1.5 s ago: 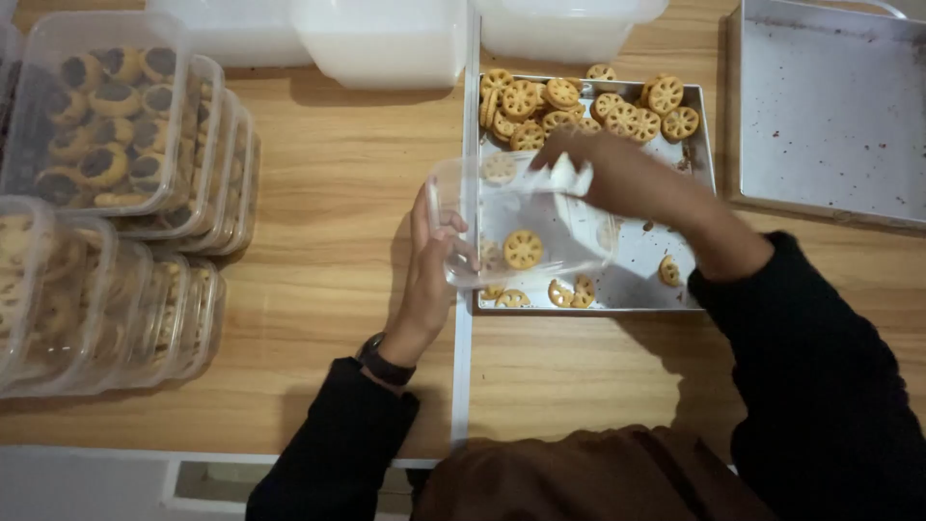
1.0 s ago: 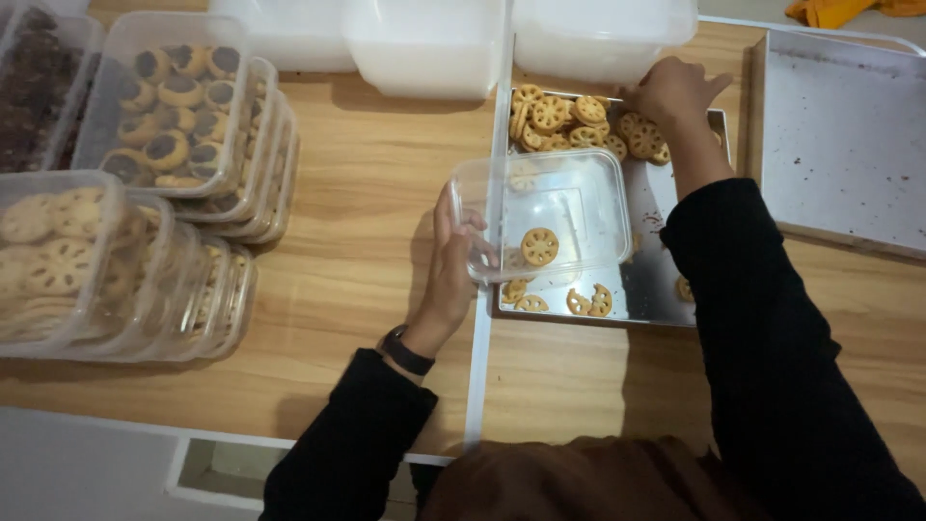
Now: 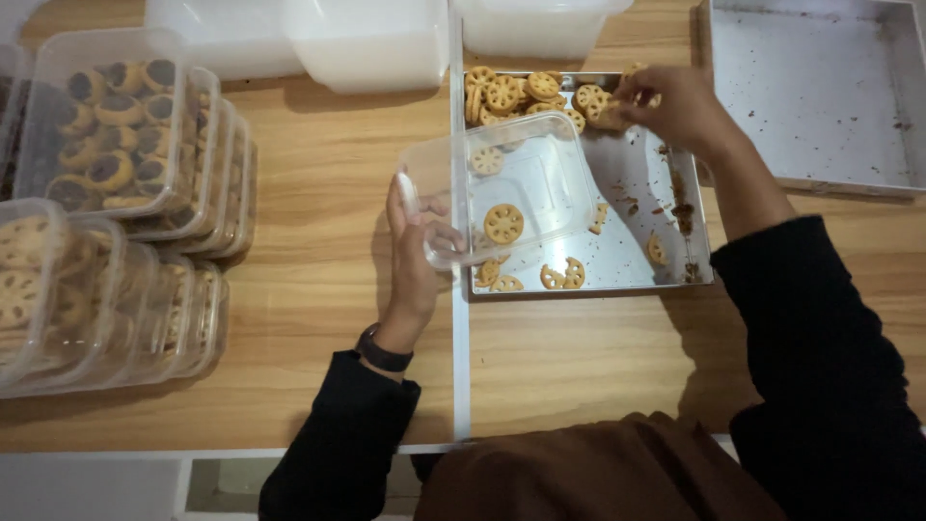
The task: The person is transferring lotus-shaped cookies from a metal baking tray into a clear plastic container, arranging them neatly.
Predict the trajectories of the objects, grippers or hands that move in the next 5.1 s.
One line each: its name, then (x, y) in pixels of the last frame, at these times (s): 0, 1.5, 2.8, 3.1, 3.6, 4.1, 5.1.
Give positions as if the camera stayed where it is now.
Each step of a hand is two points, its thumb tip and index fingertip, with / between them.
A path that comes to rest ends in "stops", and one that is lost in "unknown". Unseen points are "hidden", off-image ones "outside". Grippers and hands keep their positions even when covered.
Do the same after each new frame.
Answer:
lotus-shaped cookie: hidden hidden (639, 146) (638, 150) (632, 152) (606, 179) (605, 179)
lotus-shaped cookie: hidden (638, 152) (630, 161) (605, 180) (605, 180) hidden hidden
right hand: (623, 114)/(618, 104) (651, 159)/(656, 133) (644, 168)/(640, 164) (649, 143)/(652, 132) (646, 135)/(642, 139) (611, 162)/(610, 155) (609, 200)/(594, 164)

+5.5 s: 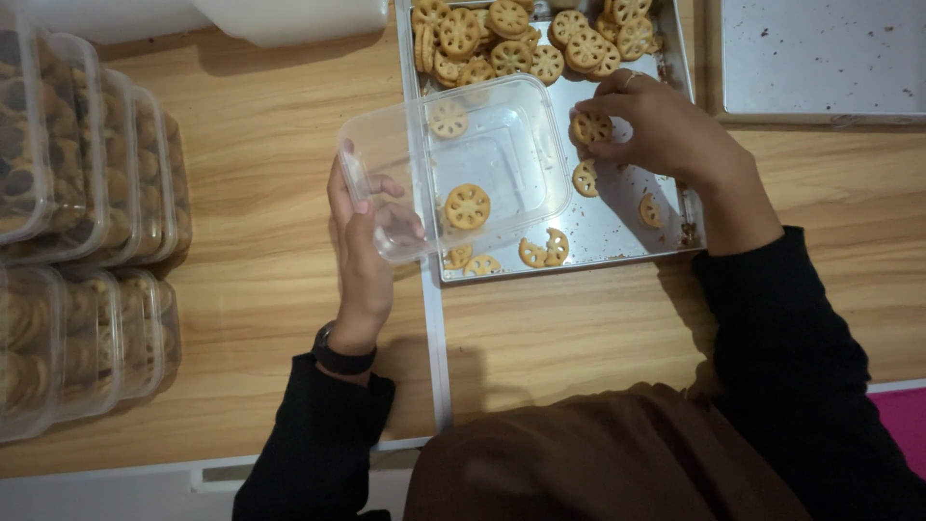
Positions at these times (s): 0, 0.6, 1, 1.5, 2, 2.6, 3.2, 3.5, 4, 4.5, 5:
clear plastic container: (453, 168) (454, 168) (456, 169) (456, 172) (473, 181) (504, 208) (504, 204) (509, 206) (511, 206) (466, 176) (466, 173)
lotus-shaped cookie: (467, 205) (466, 206) (469, 207) (470, 210) (481, 219) (501, 244) (486, 243) (461, 248) (442, 253) (410, 233) (410, 231)
lotus-shaped cookie: (590, 126) (592, 127) (592, 126) (595, 125) (620, 94) (548, 226) (533, 233) (510, 239) (489, 246) (457, 221) (457, 219)
lotus-shaped cookie: (586, 48) (586, 48) (586, 48) (586, 48) (586, 48) (586, 48) (586, 48) (586, 48) (586, 48) (586, 48) (596, 64)
left hand: (363, 198)/(347, 142) (366, 197)/(346, 143) (366, 197)/(349, 143) (364, 198)/(350, 143) (382, 210)/(362, 150) (403, 223)/(391, 160) (400, 226)/(386, 165) (404, 228)/(390, 166) (410, 226)/(398, 166) (375, 214)/(351, 155) (371, 211)/(352, 154)
right hand: (589, 153)/(578, 110) (591, 149)/(576, 115) (595, 149)/(574, 113) (592, 155)/(576, 99) (619, 129)/(602, 78) (561, 252)/(518, 207) (563, 240)/(540, 212) (540, 251)/(514, 214) (523, 256)/(497, 230) (635, 71)/(627, 28) (596, 94)/(599, 79)

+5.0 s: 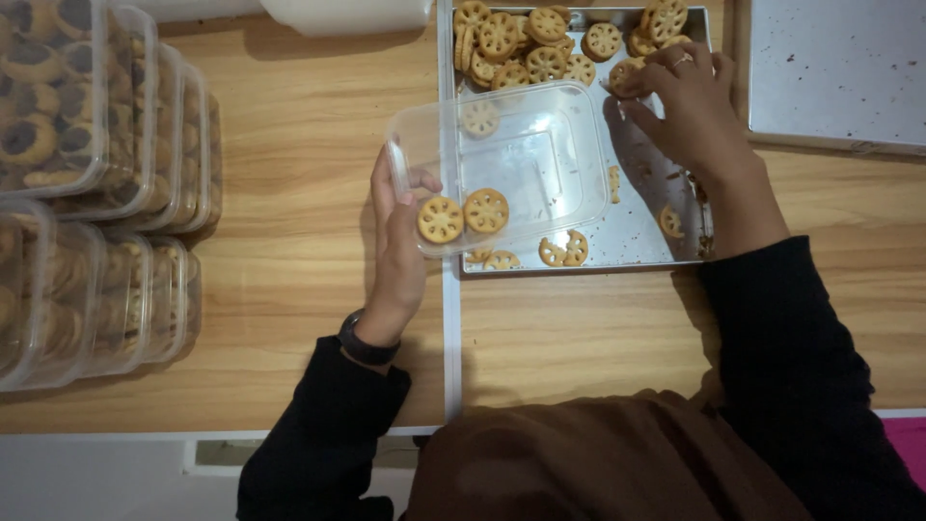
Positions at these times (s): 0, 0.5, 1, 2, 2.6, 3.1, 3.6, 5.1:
clear plastic container: (499, 168) (509, 177) (520, 186) (510, 179) (510, 179) (513, 180) (517, 185) (487, 163)
lotus-shaped cookie: (486, 211) (494, 216) (501, 225) (495, 219) (496, 219) (499, 220) (499, 222) (477, 205)
lotus-shaped cookie: (627, 78) (606, 132) (549, 219) (540, 212) (542, 212) (543, 213) (544, 217) (521, 194)
lotus-shaped cookie: hidden (642, 77) (642, 77) (641, 77) (651, 103) (632, 134) (581, 214) (560, 185)
left hand: (407, 196)/(391, 142) (416, 196)/(401, 141) (425, 200)/(411, 148) (416, 197)/(405, 143) (419, 198)/(404, 141) (421, 199)/(406, 142) (423, 200)/(409, 148) (397, 193)/(381, 133)
right hand: (624, 107)/(629, 92) (622, 140)/(629, 106) (559, 214)/(546, 208) (656, 95)/(648, 63) (640, 111)/(649, 75) (632, 155)/(617, 110) (599, 213)/(573, 201) (702, 51)/outside

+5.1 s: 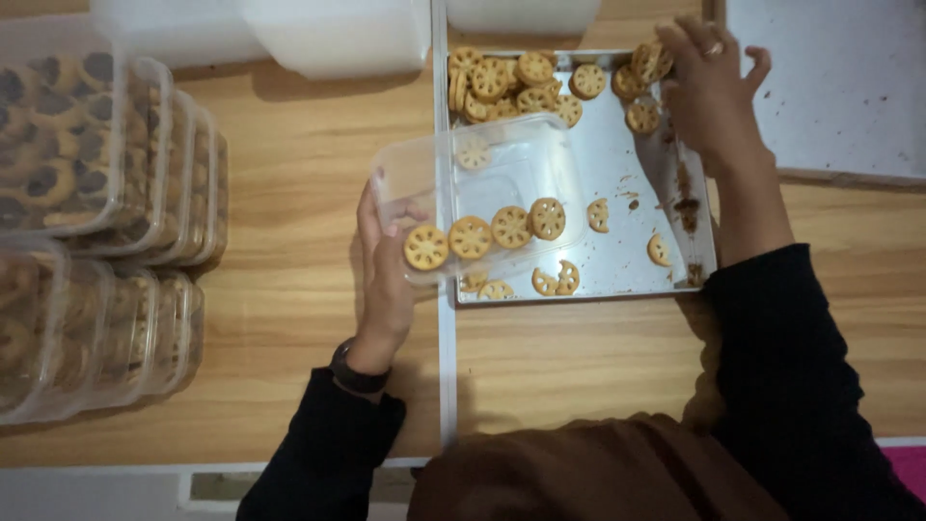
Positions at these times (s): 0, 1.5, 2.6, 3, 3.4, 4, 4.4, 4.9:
clear plastic container: (477, 198) (478, 200) (496, 209) (510, 223) (514, 225) (502, 217) (482, 203) (483, 203)
lotus-shaped cookie: (425, 247) (428, 247) (440, 254) (449, 261) (450, 263) (444, 258) (428, 250) (428, 250)
lotus-shaped cookie: (469, 237) (471, 238) (482, 246) (493, 255) (494, 259) (488, 252) (473, 242) (472, 241)
lotus-shaped cookie: (511, 227) (512, 229) (525, 238) (535, 251) (535, 255) (530, 247) (513, 233) (513, 233)
lotus-shaped cookie: (547, 219) (547, 221) (561, 232) (572, 246) (571, 252) (565, 242) (549, 225) (548, 225)
lotus-shaped cookie: (651, 61) (608, 128) (639, 104) (560, 207) (563, 214) (557, 199) (537, 184) (537, 184)
lotus-shaped cookie: (628, 81) (628, 81) (628, 81) (628, 81) (628, 81) (628, 81) (617, 84) (620, 103)
left hand: (392, 228)/(378, 172) (394, 224)/(379, 173) (409, 229)/(395, 176) (418, 235)/(408, 181) (418, 236)/(411, 182) (413, 232)/(403, 182) (400, 223)/(386, 176) (399, 223)/(386, 174)
right hand: (682, 89)/(660, 39) (622, 116)/(599, 109) (656, 101)/(644, 62) (589, 202)/(549, 192) (597, 198)/(548, 201) (677, 117)/(618, 98) (637, 114)/(621, 77) (618, 125)/(626, 85)

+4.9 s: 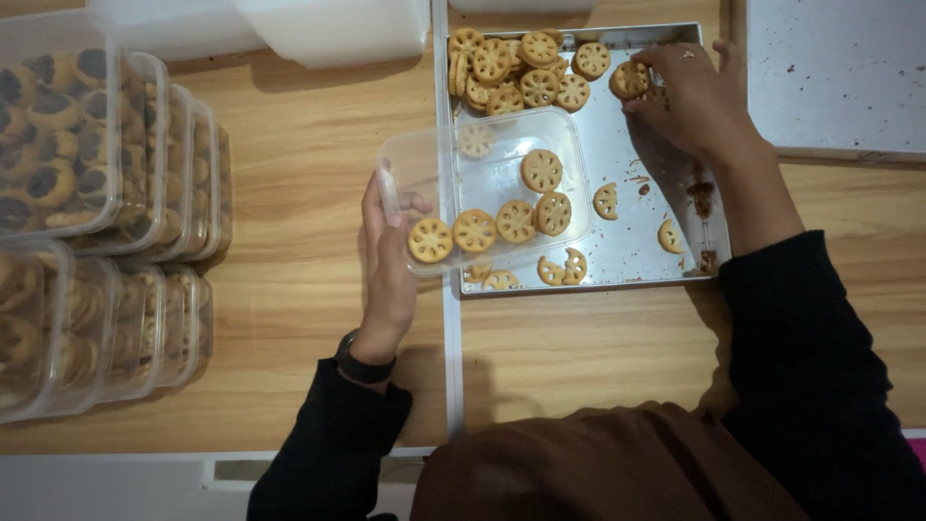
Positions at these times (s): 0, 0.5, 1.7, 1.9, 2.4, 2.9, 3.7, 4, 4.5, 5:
clear plastic container: (485, 191) (491, 196) (472, 184) (464, 181) (496, 198) (526, 221) (530, 223) (531, 223) (530, 223) (542, 236)
lotus-shaped cookie: (430, 240) (434, 242) (420, 236) (414, 233) (438, 245) (459, 258) (460, 259) (459, 259) (459, 258) (474, 269)
lotus-shaped cookie: (475, 230) (478, 234) (465, 226) (458, 222) (483, 237) (503, 254) (504, 256) (504, 256) (502, 255) (518, 269)
lotus-shaped cookie: (517, 221) (521, 226) (506, 215) (500, 210) (527, 228) (548, 253) (550, 254) (549, 253) (547, 253) (560, 268)
lotus-shaped cookie: (553, 213) (557, 218) (544, 205) (537, 200) (565, 223) (585, 252) (584, 255) (584, 253) (583, 251) (595, 275)
lotus-shaped cookie: (541, 169) (546, 175) (529, 161) (522, 157) (555, 179) (582, 206) hidden hidden (573, 210) hidden
lotus-shaped cookie: (629, 81) (627, 84) (631, 91) (631, 92) (637, 77) (544, 204) (535, 212) (538, 211) (535, 211) (514, 218)
left hand: (398, 214)/(385, 164) (401, 216)/(390, 165) (389, 213)/(369, 163) (376, 212)/(361, 162) (405, 219)/(393, 168) (431, 227)/(427, 175) (435, 230)/(427, 176) (434, 230)/(428, 176) (431, 229)/(428, 176) (443, 239)/(442, 188)
right hand: (628, 105)/(637, 61) (627, 102)/(632, 57) (645, 102)/(648, 94) (639, 112)/(650, 108) (632, 104)/(636, 54) (558, 224)/(537, 193) (559, 220)/(533, 208) (568, 209)/(533, 201) (608, 191)/(530, 181) (555, 208)/(525, 210)

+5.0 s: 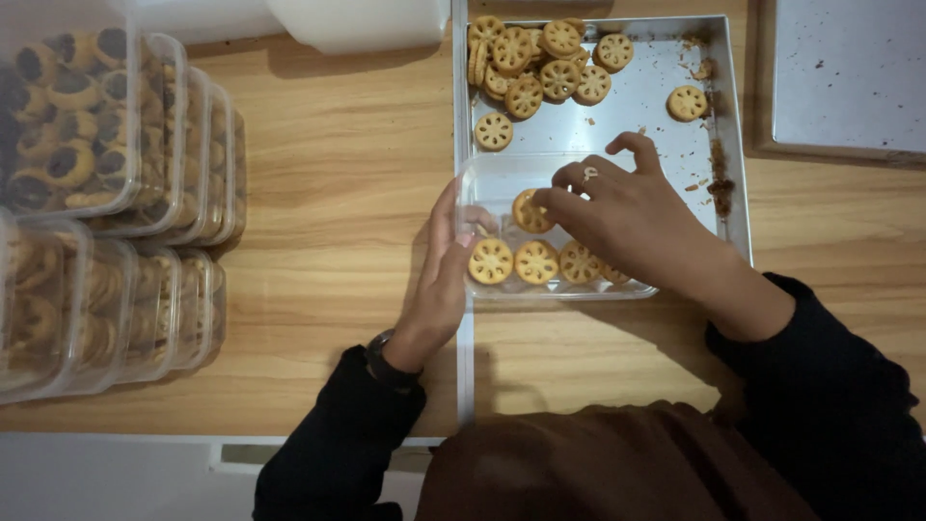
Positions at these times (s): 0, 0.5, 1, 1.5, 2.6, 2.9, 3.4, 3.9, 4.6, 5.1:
clear plastic container: (561, 229) (580, 238) (576, 237) (499, 187) (520, 198) (528, 207) (536, 217) (533, 213) (523, 206) (525, 206)
lotus-shaped cookie: (491, 260) (504, 272) (500, 269) (444, 229) (455, 237) (458, 241) (462, 247) (462, 244) (454, 238) (454, 237)
lotus-shaped cookie: (535, 262) (551, 273) (546, 272) (487, 224) (497, 236) (501, 244) (506, 251) (506, 248) (497, 241) (498, 240)
lotus-shaped cookie: (579, 262) (592, 278) (583, 281) (529, 217) (540, 235) (544, 247) (549, 256) (548, 252) (539, 245) (540, 244)
lotus-shaped cookie: (615, 271) (598, 250) (582, 230) (566, 211) (575, 234) (579, 253) (583, 264) (586, 256) (576, 248) (577, 248)
lotus-shaped cookie: hidden hidden hidden (557, 167) (571, 191) (578, 207) (583, 209) (587, 211) (574, 204) (574, 203)
lotus-shaped cookie: (532, 210) (504, 226) (500, 224) (436, 184) (452, 193) (459, 198) (463, 203) (464, 199) (455, 195) (457, 194)
lotus-shaped cookie: (592, 84) (592, 84) (592, 84) (592, 84) (608, 81) (522, 191) (514, 205) (511, 202) (500, 197) (501, 197)
lotus-shaped cookie: (560, 39) (560, 39) (560, 39) (560, 39) (560, 39) (560, 39) (560, 39) (560, 39) (558, 36) (547, 129)
left hand: (462, 230)/(460, 178) (484, 240)/(478, 183) (481, 236)/(477, 184) (418, 198)/(410, 152) (431, 202)/(423, 155) (437, 217)/(444, 163) (440, 220)/(449, 169) (440, 207)/(445, 164) (431, 199)/(439, 159) (432, 198)/(439, 158)
right hand: (575, 201)/(545, 202) (569, 234)/(506, 215) (573, 234)/(504, 212) (604, 125)/(582, 82) (633, 85)/(618, 60) (549, 200)/(518, 184) (543, 216)/(517, 196) (628, 136)/(599, 113) (572, 46)/(572, 23) (570, 124)/(547, 100)

